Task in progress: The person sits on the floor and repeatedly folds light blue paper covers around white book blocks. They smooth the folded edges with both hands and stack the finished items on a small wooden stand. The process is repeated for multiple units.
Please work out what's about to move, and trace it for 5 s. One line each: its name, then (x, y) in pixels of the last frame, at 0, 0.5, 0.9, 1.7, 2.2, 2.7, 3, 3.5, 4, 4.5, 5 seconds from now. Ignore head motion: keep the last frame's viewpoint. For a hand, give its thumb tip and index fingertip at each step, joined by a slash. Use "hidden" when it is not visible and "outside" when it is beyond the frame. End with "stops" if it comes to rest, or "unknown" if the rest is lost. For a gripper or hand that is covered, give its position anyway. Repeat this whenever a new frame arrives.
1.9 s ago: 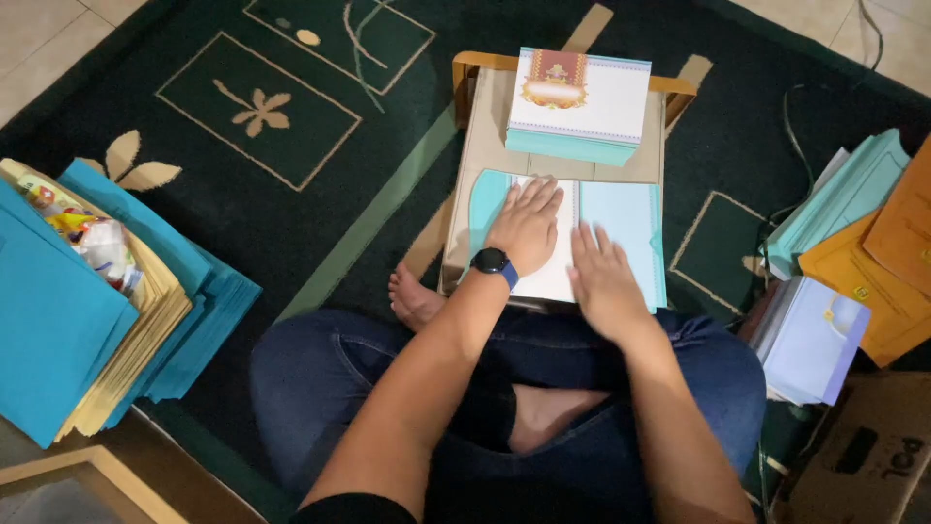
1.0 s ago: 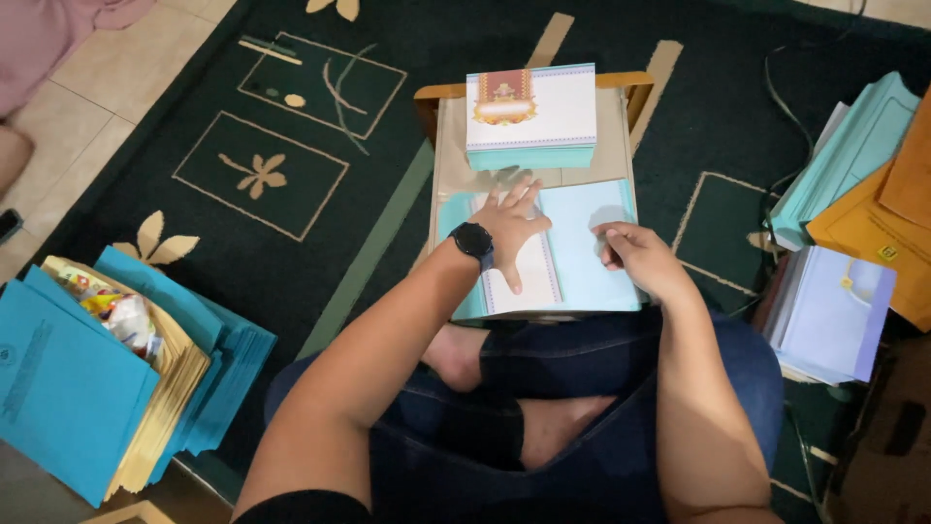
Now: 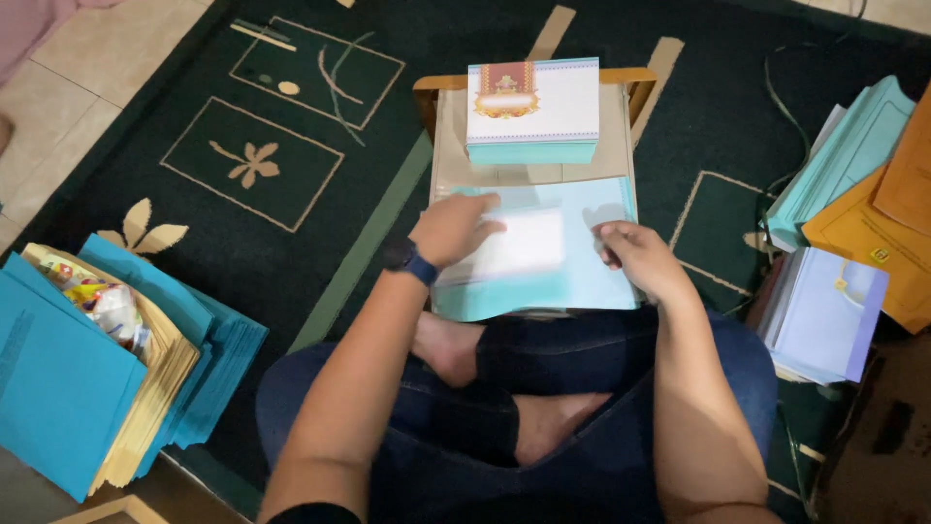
light blue and white invitation card: (502, 255) (527, 244) (516, 249) (516, 254) (532, 240) (522, 241) (526, 242) (522, 240) (512, 241) stops
left hand: (501, 225)/(494, 211) (534, 235)/(534, 195) (537, 237)/(536, 206) (528, 241)/(526, 211) (531, 237)/(563, 232) (525, 235)/(551, 216) (526, 237)/(555, 221) (526, 233)/(540, 229) (529, 226)/(538, 206) (534, 231)/(530, 200) (528, 230)/(525, 199)
right hand: (605, 229)/(594, 236) (574, 255)/(580, 225) (555, 265)/(546, 248) (564, 298)/(558, 280) (603, 226)/(592, 228) (582, 254)/(578, 243) (552, 276)/(554, 250) (574, 244)/(568, 220) (554, 250)/(549, 239) (554, 241)/(535, 209) (570, 298)/(550, 259)

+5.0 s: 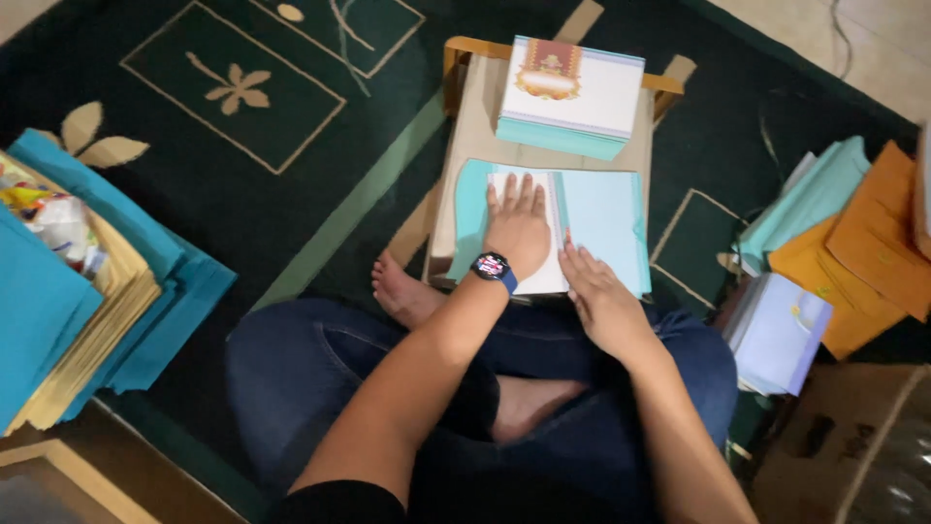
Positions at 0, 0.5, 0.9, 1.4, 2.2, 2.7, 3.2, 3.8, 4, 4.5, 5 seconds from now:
light blue and white invitation card: (529, 231) (548, 232) (586, 216) (595, 102) (585, 114) (584, 111) (580, 93) stops
light blue and white invitation card: hidden (585, 242) (585, 242) (585, 242) (585, 242) (585, 242) (566, 242) (607, 244) (598, 237) (558, 238) (546, 239)
left hand: (539, 220)/(539, 188) (547, 285)/(567, 262) (517, 220)/(525, 200) (566, 110)/(561, 68) (578, 142)/(580, 92) (574, 127)/(581, 85) (583, 270)/(577, 227) (563, 211)/(569, 208) (570, 214)/(557, 210) (523, 217)/(498, 162) (545, 225)/(548, 192)
right hand: (573, 294)/(561, 253) (629, 254)/(607, 246) (612, 247)/(629, 210) (636, 136)/(661, 103) (587, 119)/(617, 83) (585, 117)/(620, 79) (616, 268)/(650, 254) (611, 298)/(610, 239) (607, 307)/(627, 239) (570, 282)/(563, 255) (567, 243)/(558, 207)

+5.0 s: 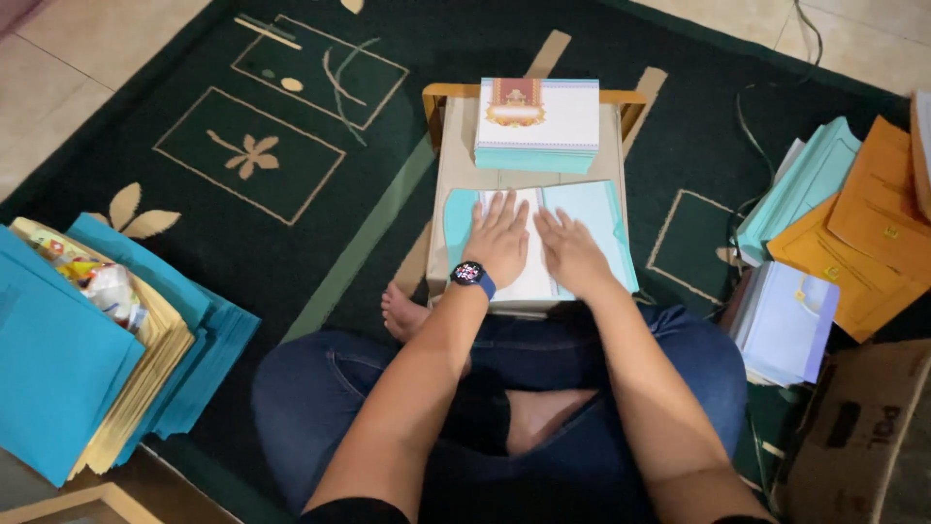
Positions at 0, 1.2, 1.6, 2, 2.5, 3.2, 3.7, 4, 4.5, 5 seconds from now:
left hand: (525, 235)/(525, 204) (501, 215)/(507, 206) (501, 239)/(490, 199) (522, 229)/(516, 202) (525, 237)/(526, 206) (533, 244)/(560, 239) (526, 237)/(545, 199) (526, 241)/(548, 238) (519, 234)/(535, 219) (523, 242)/(523, 207)
right hand: (549, 249)/(537, 217) (623, 229)/(612, 208) (562, 258)/(569, 229) (548, 269)/(537, 263) (551, 227)/(539, 193) (593, 246)/(589, 232) (552, 275)/(560, 254) (569, 260)/(558, 245) (564, 262)/(553, 253) (535, 220)/(530, 187)

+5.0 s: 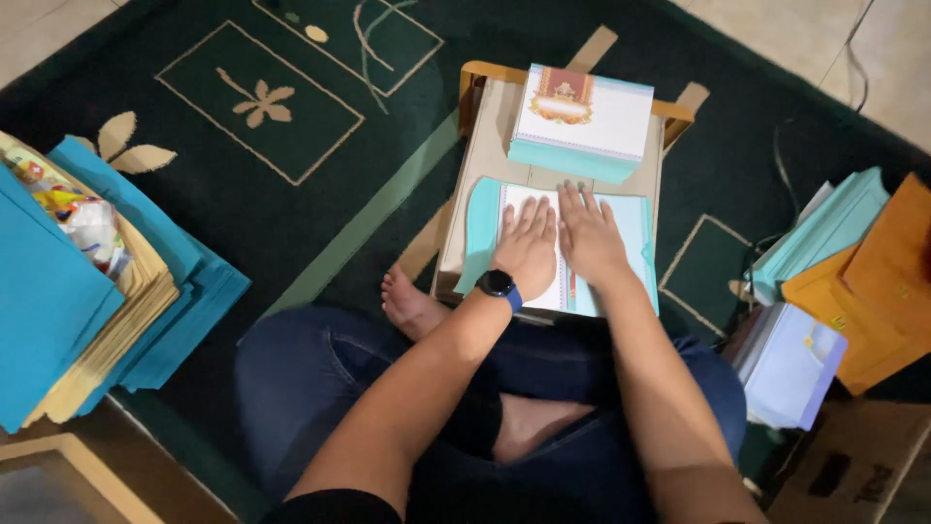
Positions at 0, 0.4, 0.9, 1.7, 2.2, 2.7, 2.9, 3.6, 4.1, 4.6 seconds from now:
light blue and white invitation card: (541, 249) (541, 247) (554, 269) (594, 121) (594, 107) stops
light blue and white invitation card: (589, 248) (589, 248) (589, 248) (589, 248) (589, 248) (573, 246) (565, 238) (551, 248) (549, 251) (528, 266)
left hand: (546, 246)/(552, 210) (552, 245)/(561, 211) (556, 310)/(569, 296) (552, 114)/(532, 78) (577, 141)/(562, 94) (591, 267)/(585, 228) (568, 268)/(566, 228) (559, 240)/(564, 209) (558, 243)/(577, 220) (551, 295)/(575, 232)
right hand: (564, 226)/(563, 190) (579, 284)/(576, 263) (625, 267)/(625, 242) (641, 138)/(654, 105) (676, 160)/(720, 132) (630, 281)/(653, 250) (593, 302)/(586, 269) (575, 237)/(574, 206) (598, 301)/(578, 273) (652, 278)/(638, 243)

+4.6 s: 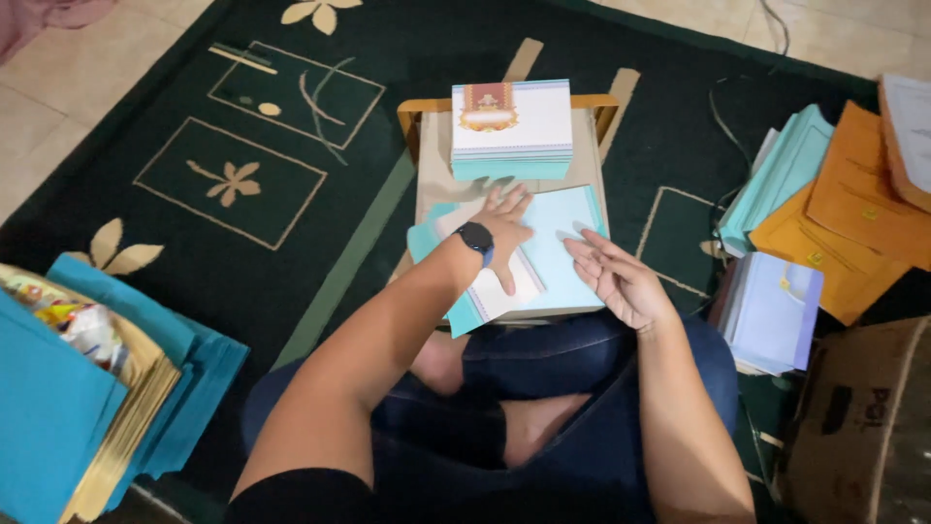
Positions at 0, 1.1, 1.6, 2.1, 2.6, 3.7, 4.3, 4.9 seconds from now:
light blue and white invitation card: (487, 272) (478, 258) (481, 257) (491, 255) (510, 258) (503, 257) (503, 257) (489, 264)
left hand: (514, 296)/(529, 232) (511, 243)/(505, 208) (505, 253)/(501, 221) (502, 247)/(508, 230) (510, 259)/(534, 251) (512, 257)/(538, 259) (500, 249)/(505, 252) (507, 251)/(503, 221)
right hand: (602, 260)/(584, 230) (522, 299)/(514, 279) (516, 230)/(499, 199) (549, 262)/(539, 247) (583, 243)/(572, 234) (539, 286)/(542, 268) (571, 261)/(569, 250) (519, 259)/(508, 229)

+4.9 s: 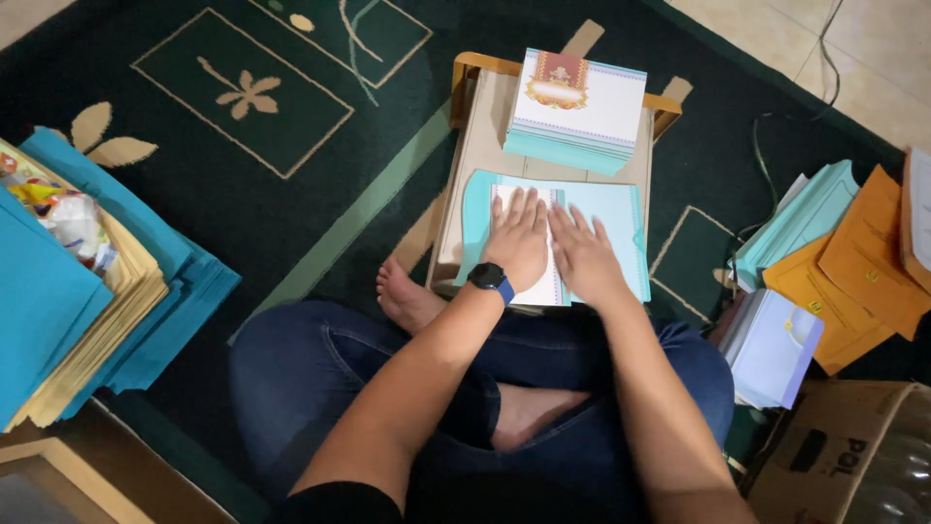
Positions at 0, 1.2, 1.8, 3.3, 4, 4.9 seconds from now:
light blue and white invitation card: (529, 245) (594, 215) (579, 110) (578, 92) stops
light blue and white invitation card: hidden (546, 273) (546, 273) (520, 226) stops
left hand: (543, 235)/(543, 202) (560, 201)/(550, 193) (564, 111)/(541, 76) (553, 231)/(553, 198) (543, 225)/(543, 191) (524, 265)/(564, 230)
right hand: (558, 246)/(551, 212) (620, 226)/(664, 181) (616, 122)/(641, 93) (578, 285)/(573, 251) (560, 277)/(568, 240) (641, 238)/(618, 248)

